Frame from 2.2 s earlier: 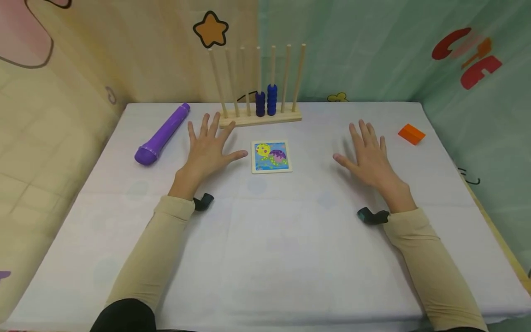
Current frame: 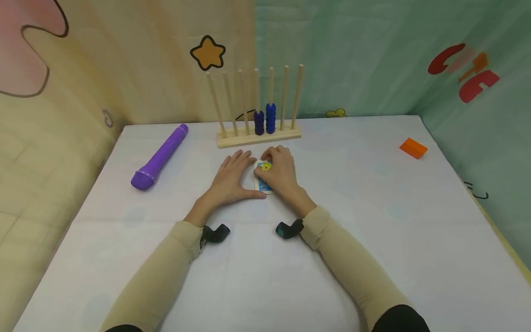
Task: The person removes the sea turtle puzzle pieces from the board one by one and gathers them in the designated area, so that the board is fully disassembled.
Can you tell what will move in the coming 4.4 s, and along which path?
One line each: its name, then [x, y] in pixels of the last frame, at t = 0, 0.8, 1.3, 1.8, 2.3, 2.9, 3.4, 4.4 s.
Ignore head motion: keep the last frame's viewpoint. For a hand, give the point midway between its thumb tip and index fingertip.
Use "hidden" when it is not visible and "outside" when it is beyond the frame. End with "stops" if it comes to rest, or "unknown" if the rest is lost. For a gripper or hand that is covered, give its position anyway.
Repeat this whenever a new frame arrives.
puzzle piece with yellow turtle face: [264, 167] [262, 167] [263, 165] [262, 165] [263, 164] [264, 155] [300, 150] [303, 155]
right hand: [259, 164] [260, 164] [260, 163] [259, 164] [259, 162] [261, 153] [300, 145] [262, 170]

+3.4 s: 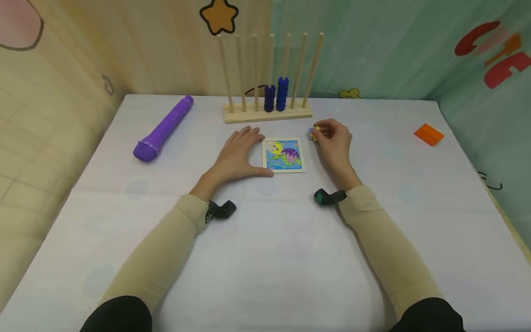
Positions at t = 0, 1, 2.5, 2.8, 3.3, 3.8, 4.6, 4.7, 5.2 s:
blue puzzle piece with yellow flipper: [272, 156] [274, 156] [315, 145] [318, 151] stops
right hand: [313, 126] [272, 150] [314, 137] [320, 141] [317, 141] [280, 156] [272, 155] [271, 156] [279, 150]

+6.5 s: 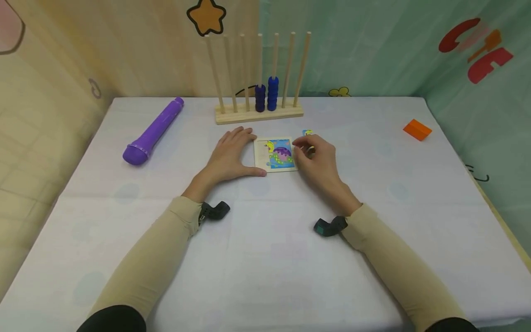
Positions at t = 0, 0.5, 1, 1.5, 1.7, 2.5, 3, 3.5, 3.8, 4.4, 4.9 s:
blue and yellow edge puzzle piece: [274, 144] [274, 144] [275, 144] [277, 146] [279, 145] [300, 133] [325, 136] stops
right hand: [294, 146] [264, 141] [268, 141] [268, 140] [270, 141] [301, 128] [328, 125] [297, 132] [269, 152] stops

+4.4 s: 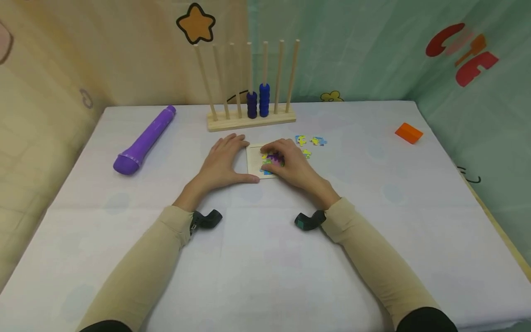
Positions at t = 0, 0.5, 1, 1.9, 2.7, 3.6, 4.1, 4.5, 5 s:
yellow, green and purple center puzzle piece: [270, 160] [270, 157] [272, 150] [318, 151] stops
blue and green edge puzzle piece: [268, 172] [268, 172] [268, 172] [268, 172] [268, 172] [270, 169] [272, 164] [315, 159] [322, 169]
right hand: [259, 159] [260, 155] [269, 145] [321, 143] [275, 161] [265, 167] [273, 160] [314, 153] [326, 161]

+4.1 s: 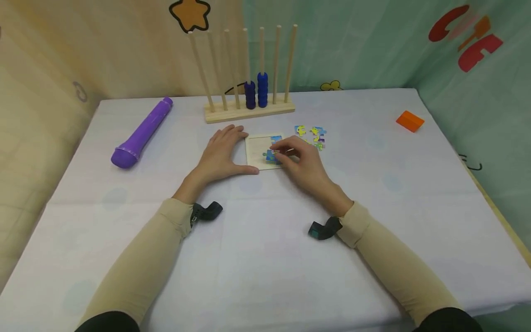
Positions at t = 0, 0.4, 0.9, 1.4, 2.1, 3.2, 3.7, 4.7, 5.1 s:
blue and green edge puzzle piece: [271, 156] [315, 150] [322, 160] stops
blue corner puzzle piece with purple tab: [276, 139] [276, 139] [276, 139] [276, 139] [278, 139] [278, 139] [279, 135] [333, 131] [334, 132]
right hand: [273, 151] [314, 143] [326, 151] [319, 148] [271, 132] [274, 135] [269, 132] [331, 120] [334, 117]

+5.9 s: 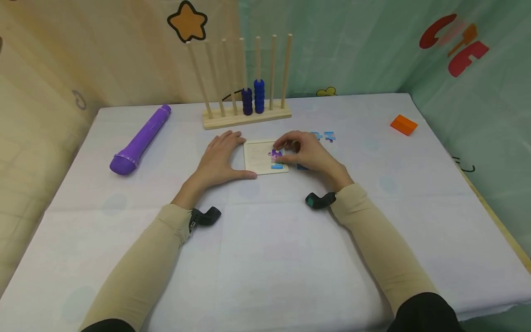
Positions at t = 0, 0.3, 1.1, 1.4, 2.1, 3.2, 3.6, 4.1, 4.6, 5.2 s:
purple turtle shell puzzle piece: [276, 154] [277, 154] [285, 144] [299, 143] [332, 146] stops
right hand: [274, 154] [273, 154] [284, 142] [300, 140] [336, 139] [294, 153] [274, 159] [270, 160] [269, 161] [279, 154]

